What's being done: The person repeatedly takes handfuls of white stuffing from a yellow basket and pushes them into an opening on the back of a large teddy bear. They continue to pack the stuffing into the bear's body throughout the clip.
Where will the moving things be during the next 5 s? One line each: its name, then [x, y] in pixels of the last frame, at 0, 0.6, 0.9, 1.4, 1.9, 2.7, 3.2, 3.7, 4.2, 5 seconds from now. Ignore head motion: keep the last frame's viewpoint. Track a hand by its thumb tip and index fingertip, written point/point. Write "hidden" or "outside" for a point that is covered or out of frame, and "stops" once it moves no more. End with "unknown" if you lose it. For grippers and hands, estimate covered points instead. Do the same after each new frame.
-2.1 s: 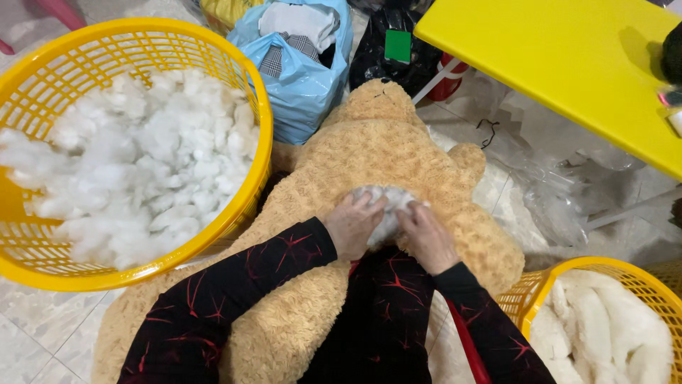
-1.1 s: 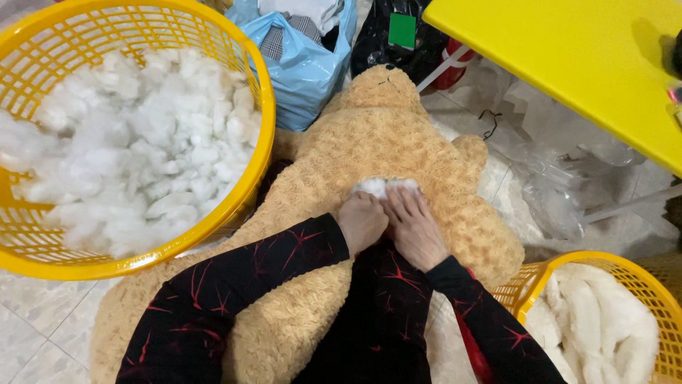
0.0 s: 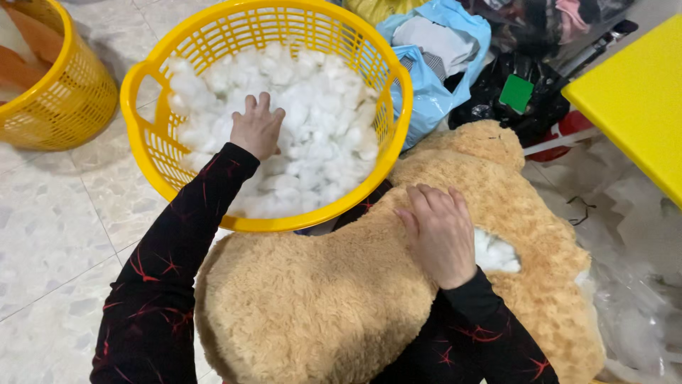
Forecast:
handful of white stuffing: hidden [256, 100] [289, 122] [301, 131] [355, 156] [492, 247] hidden hidden hidden hidden
left hand: [274, 146]/[279, 125] [237, 95]/[252, 82] [277, 117]/[290, 93] [288, 124]/[298, 104] [324, 151]/[338, 133] [463, 250]/[474, 237] [443, 281]/[437, 269] [431, 281]/[436, 266] [447, 260]/[447, 258] [402, 179]/[404, 175]
right hand: [399, 209]/[412, 186] [378, 201]/[387, 176] [327, 178]/[371, 114] [308, 165]/[318, 120] [389, 166]/[390, 156] [480, 274]/[490, 262] [455, 289]/[454, 284] [430, 288]/[432, 283] [449, 288]/[461, 268] [465, 239]/[473, 219]

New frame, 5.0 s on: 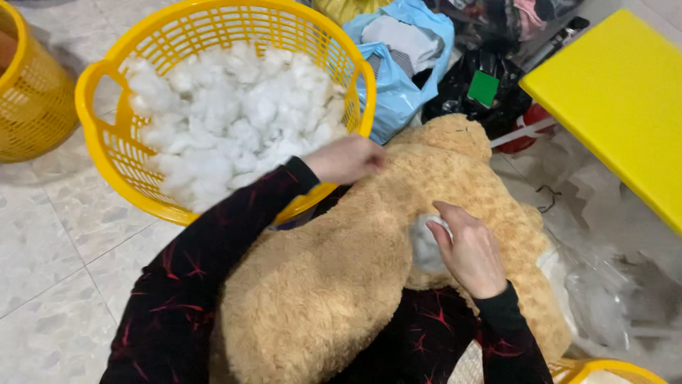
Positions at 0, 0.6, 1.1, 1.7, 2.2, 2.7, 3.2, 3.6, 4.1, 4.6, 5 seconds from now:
handful of white stuffing: hidden [332, 137] [386, 131] hidden hidden hidden hidden hidden hidden hidden hidden
handful of white stuffing: hidden hidden hidden hidden hidden [334, 138] [327, 144] [458, 197] [456, 238] hidden hidden
left hand: [372, 171]/[374, 168] [321, 140]/[323, 140] [397, 126]/[393, 125] [420, 284]/[419, 274] [343, 120]/[349, 120] [326, 141]/[328, 138] [328, 134]/[336, 137] [446, 187]/[454, 178] [443, 258]/[451, 241] [412, 261]/[424, 234] [405, 242]/[411, 219]
right hand: [432, 225]/[439, 205] [342, 123]/[340, 111] [385, 144]/[396, 123] [430, 288]/[432, 266] [426, 231]/[437, 196] [392, 209]/[393, 175] [342, 195]/[372, 141] [462, 228]/[481, 200] [458, 269]/[459, 259] [445, 259]/[453, 237] [457, 241]/[465, 244]

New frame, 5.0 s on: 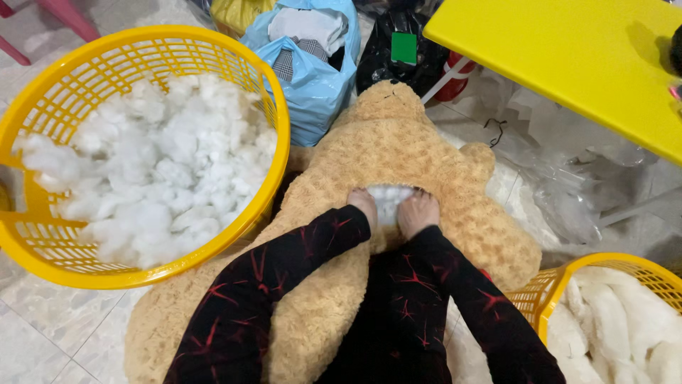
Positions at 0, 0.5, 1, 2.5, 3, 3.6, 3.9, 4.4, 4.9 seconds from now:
handful of white stuffing: hidden hidden hidden hidden hidden hidden hidden [224, 113] [298, 134]
left hand: [363, 224]/[363, 200] [353, 245]/[351, 237] [367, 241]/[366, 229] [359, 204]/[357, 207] [374, 203]/[376, 187] [225, 147]/[236, 132] [213, 130]/[210, 117] [224, 127]/[216, 119] [276, 133]/[286, 124]
right hand: [404, 207]/[412, 207] [374, 238]/[379, 212] [389, 254]/[379, 242] [397, 209]/[395, 200] [384, 202]/[383, 185] [309, 185]/[306, 167] [218, 177]/[223, 171] [239, 166]/[233, 157] [313, 144]/[300, 122]

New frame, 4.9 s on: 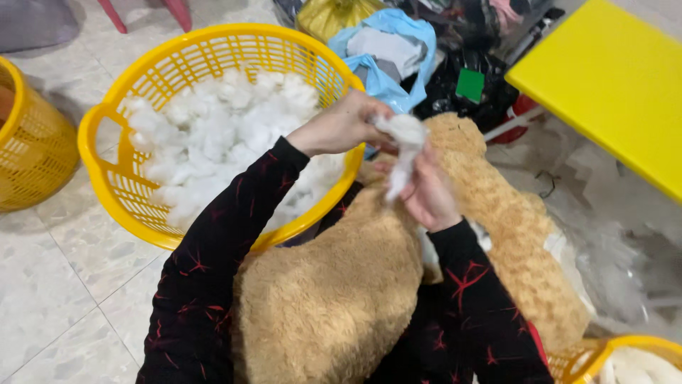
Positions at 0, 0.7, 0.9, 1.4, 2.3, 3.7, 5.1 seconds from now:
handful of white stuffing: [405, 144] [449, 216] [443, 220] hidden hidden hidden hidden
handful of white stuffing: hidden hidden hidden hidden [294, 126] [451, 226] hidden
left hand: [388, 140]/[397, 133] [432, 243]/[436, 228] [424, 254]/[423, 240] [300, 112]/[308, 103] [281, 130]/[284, 113] [438, 262]/[439, 224] [280, 111]/[284, 103]
right hand: [416, 156]/[405, 132] [459, 242]/[458, 217] [458, 246]/[453, 226] [404, 180]/[408, 176] [292, 157]/[324, 96] [456, 260]/[457, 242] [414, 222]/[416, 188]

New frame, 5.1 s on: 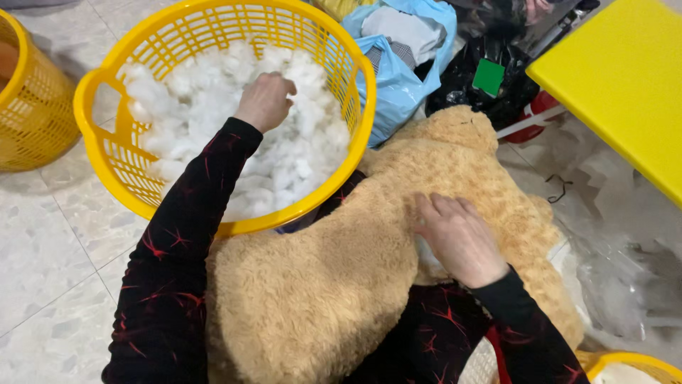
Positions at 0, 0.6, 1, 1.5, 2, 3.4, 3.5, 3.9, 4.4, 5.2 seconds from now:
handful of white stuffing: hidden [251, 87] [285, 107] [441, 139] [485, 230] hidden hidden hidden hidden hidden
handful of white stuffing: hidden hidden hidden hidden hidden hidden hidden [312, 126] [303, 150] [481, 215]
left hand: [288, 104]/[293, 96] [249, 82]/[248, 79] [281, 93]/[276, 75] [433, 152]/[438, 112] [466, 211]/[475, 210] [327, 116]/[334, 114] [306, 111]/[314, 105] [305, 117]/[307, 115] [280, 149]/[283, 146] [464, 191]/[479, 187]
right hand: [417, 231]/[422, 196] [310, 158]/[312, 132] [282, 145]/[316, 78] [454, 146]/[461, 129] [498, 227]/[498, 228] [417, 216]/[416, 195] [368, 192]/[368, 176] [319, 157]/[322, 153] [296, 169]/[325, 106] [485, 228]/[501, 217]

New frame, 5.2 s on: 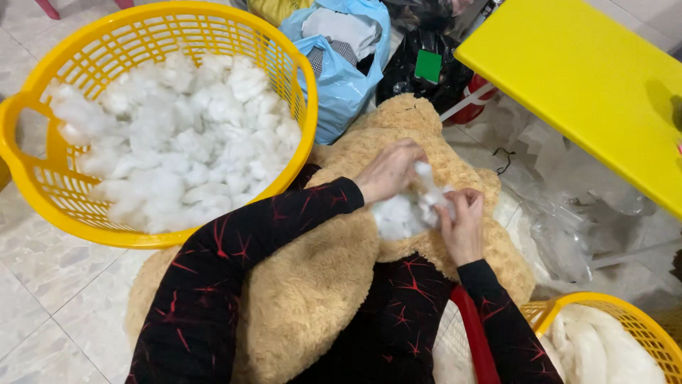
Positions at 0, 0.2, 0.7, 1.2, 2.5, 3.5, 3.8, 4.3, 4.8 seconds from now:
handful of white stuffing: [428, 192] [427, 211] [406, 212] hidden hidden hidden hidden hidden hidden
left hand: [409, 171]/[422, 166] [392, 218]/[423, 199] [385, 249]/[383, 233] [401, 228]/[394, 223] [384, 226]/[399, 196] [384, 178]/[377, 151] [399, 151]/[387, 131] [389, 174]/[377, 156] [393, 186]/[399, 164]
right hand: [435, 205]/[447, 191] [427, 231]/[437, 204] [408, 235]/[410, 217] [431, 247]/[427, 216] [401, 221]/[416, 194] [377, 226]/[382, 193] [418, 166]/[428, 140] [412, 178]/[419, 165] [385, 234]/[398, 204]

